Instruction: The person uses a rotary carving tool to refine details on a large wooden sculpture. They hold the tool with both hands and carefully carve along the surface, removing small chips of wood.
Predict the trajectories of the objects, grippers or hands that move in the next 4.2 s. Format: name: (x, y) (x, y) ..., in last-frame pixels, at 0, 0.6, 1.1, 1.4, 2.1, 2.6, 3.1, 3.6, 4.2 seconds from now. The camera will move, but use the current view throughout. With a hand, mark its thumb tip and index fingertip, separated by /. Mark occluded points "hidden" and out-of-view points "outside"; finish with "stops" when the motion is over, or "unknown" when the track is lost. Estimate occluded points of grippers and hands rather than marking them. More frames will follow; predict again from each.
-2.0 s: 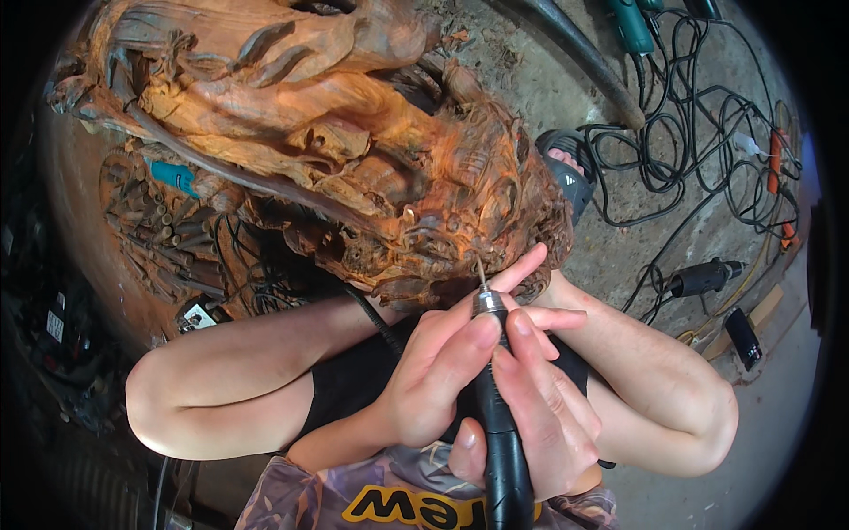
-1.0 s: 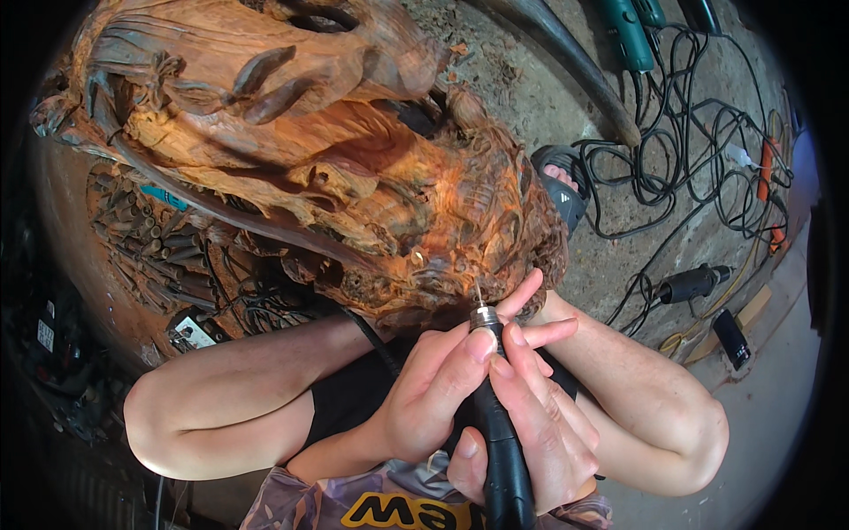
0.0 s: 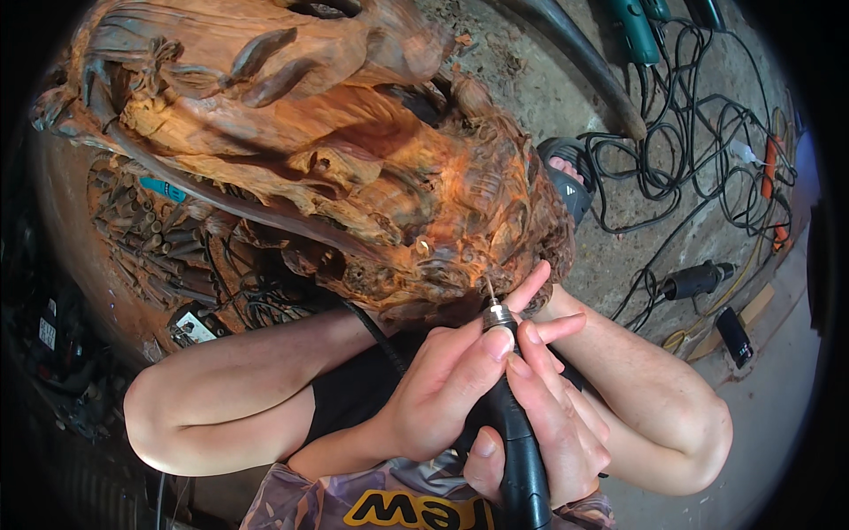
black rotary carving tool: (515, 424) (551, 419) (604, 367) (590, 376) (597, 362) (587, 378) (577, 387) (578, 404) (555, 415)
left hand: (499, 336)/(553, 323) (548, 368)/(575, 354) (571, 333)/(584, 301) (566, 331)/(591, 286) (547, 337)/(579, 301) (541, 342)/(580, 315) (537, 346)/(583, 323) (553, 367)/(589, 324) (541, 362)/(564, 285)
right hand: (470, 436)/(521, 355) (534, 456)/(562, 375) (600, 414)/(587, 326) (572, 393)/(583, 316) (576, 390)/(560, 311) (563, 399)/(552, 321) (549, 407)/(549, 328) (533, 428)/(563, 364) (513, 434)/(542, 359)

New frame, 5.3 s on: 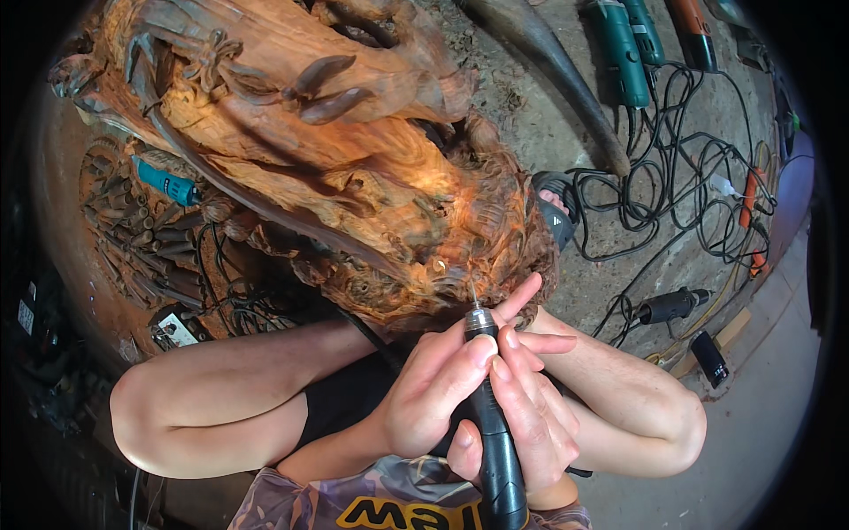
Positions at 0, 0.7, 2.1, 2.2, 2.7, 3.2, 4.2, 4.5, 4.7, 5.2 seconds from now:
left hand: (480, 340)/(534, 309) (484, 322)/(529, 272) (496, 348)/(543, 370) (493, 346)/(541, 367) (490, 338)/(547, 326) (489, 334)/(547, 322) (496, 348)/(550, 322) (480, 337)/(547, 363) (494, 343)/(558, 331) (488, 358)/(538, 378)
right hand: (461, 412)/(493, 355) (459, 399)/(494, 338) (461, 430)/(507, 367) (461, 427)/(506, 363) (453, 414)/(497, 353) (453, 412)/(498, 349) (461, 423)/(503, 358) (451, 419)/(495, 347) (451, 419)/(494, 345) (448, 405)/(495, 325)

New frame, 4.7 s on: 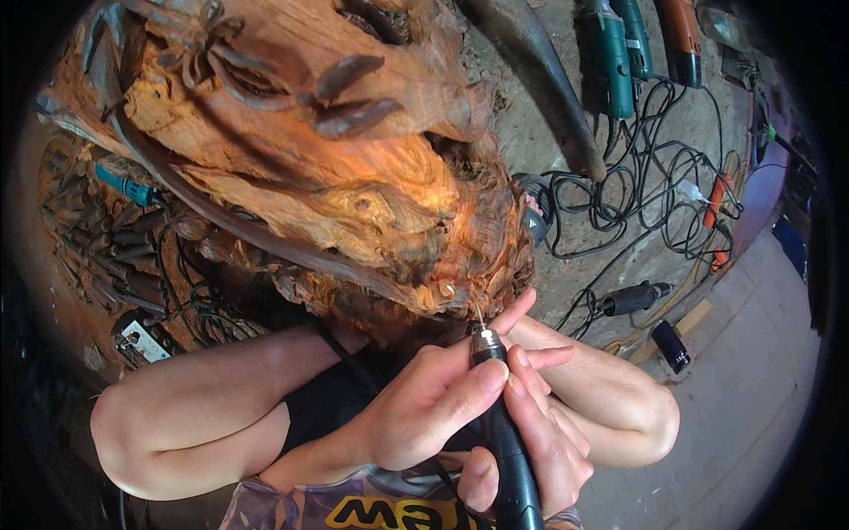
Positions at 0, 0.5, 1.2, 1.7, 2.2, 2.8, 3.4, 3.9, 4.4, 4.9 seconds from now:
black rotary carving tool: (501, 436) (498, 440) (502, 441) (506, 432) (518, 422) (529, 420) (512, 448) (503, 420) (505, 415) (515, 426)
left hand: (500, 370)/(552, 350) (500, 388)/(536, 395) (491, 370)/(547, 368) (493, 355)/(549, 330) (500, 353)/(550, 336) (502, 348)/(558, 344) (511, 405)/(547, 412) (501, 378)/(544, 393) (498, 371)/(545, 389) (508, 402)/(559, 394)
right hand: (457, 439)/(500, 372) (459, 431)/(506, 358) (471, 426)/(511, 359) (481, 420)/(518, 353) (528, 321)/(497, 331) (533, 303)/(492, 312) (568, 318)/(535, 272) (562, 397)/(568, 303) (546, 418)/(551, 320) (537, 423)/(547, 329)

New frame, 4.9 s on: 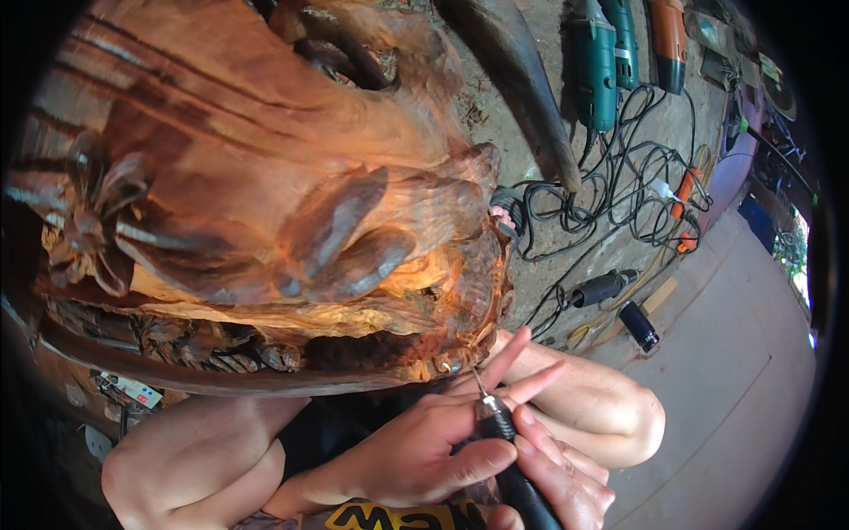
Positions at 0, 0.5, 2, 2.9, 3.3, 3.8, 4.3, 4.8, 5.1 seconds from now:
black rotary carving tool: (512, 477) (513, 470) (520, 475) (635, 372) (634, 355) (638, 349) (627, 317) (622, 304) (621, 307)
left hand: (506, 461)/(543, 425) (500, 453)/(550, 414) (510, 467)/(548, 427) (542, 383)/(603, 347) (548, 370)/(612, 339) (544, 356)/(601, 330) (537, 337)/(594, 297) (530, 324)/(583, 283) (538, 331)/(590, 297)
right hand: (533, 484)/(542, 416) (519, 493)/(532, 419) (522, 486)/(531, 416) (621, 414)/(566, 350) (613, 398)/(557, 340) (627, 388)/(561, 336) (636, 356)/(547, 325) (627, 341)/(540, 316) (614, 344)/(546, 309)

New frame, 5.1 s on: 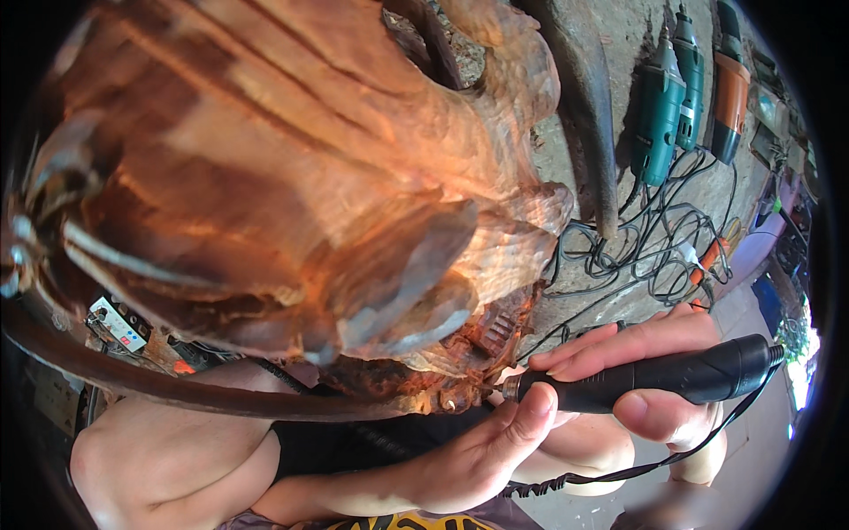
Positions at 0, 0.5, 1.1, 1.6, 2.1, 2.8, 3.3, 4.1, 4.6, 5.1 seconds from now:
black rotary carving tool: (641, 380) (540, 515) (491, 484) (495, 476) (559, 420) (564, 397) (562, 396) (514, 508) (616, 425) (605, 357)
left hand: (555, 386)/(608, 357) (546, 481)/(566, 460) (486, 445)/(516, 385) (492, 435)/(519, 396) (536, 409)/(545, 373) (530, 402)/(532, 348) (528, 400)/(529, 348) (511, 477)/(547, 413) (548, 426)/(580, 355) (543, 377)/(559, 366)
right hand: (628, 418)/(570, 367) (513, 512)/(565, 482) (463, 491)/(499, 452) (471, 486)/(501, 441) (565, 441)/(553, 393) (577, 432)/(534, 383) (586, 426)/(533, 380) (500, 519)/(540, 486) (612, 461)/(573, 388) (617, 391)/(540, 350)

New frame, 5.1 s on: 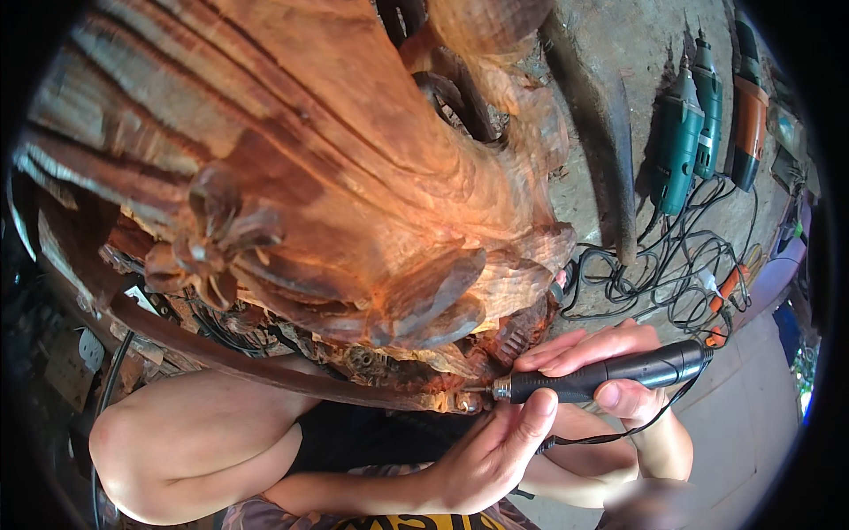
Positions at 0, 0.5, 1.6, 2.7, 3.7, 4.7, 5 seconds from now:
black rotary carving tool: (604, 375) (599, 371) (595, 366) (595, 361) (652, 345) (594, 314) (589, 316)
left hand: (547, 389)/(565, 382) (535, 388)/(563, 398) (532, 384)/(571, 413) (539, 384)/(569, 374) (562, 381)/(634, 340) (561, 342)/(593, 317) (558, 348)/(593, 315)
right hand: (609, 404)/(545, 364) (600, 399)/(539, 360) (606, 394)/(538, 357) (610, 388)/(540, 354) (657, 388)/(581, 346) (608, 317)/(555, 316) (605, 323)/(554, 317)

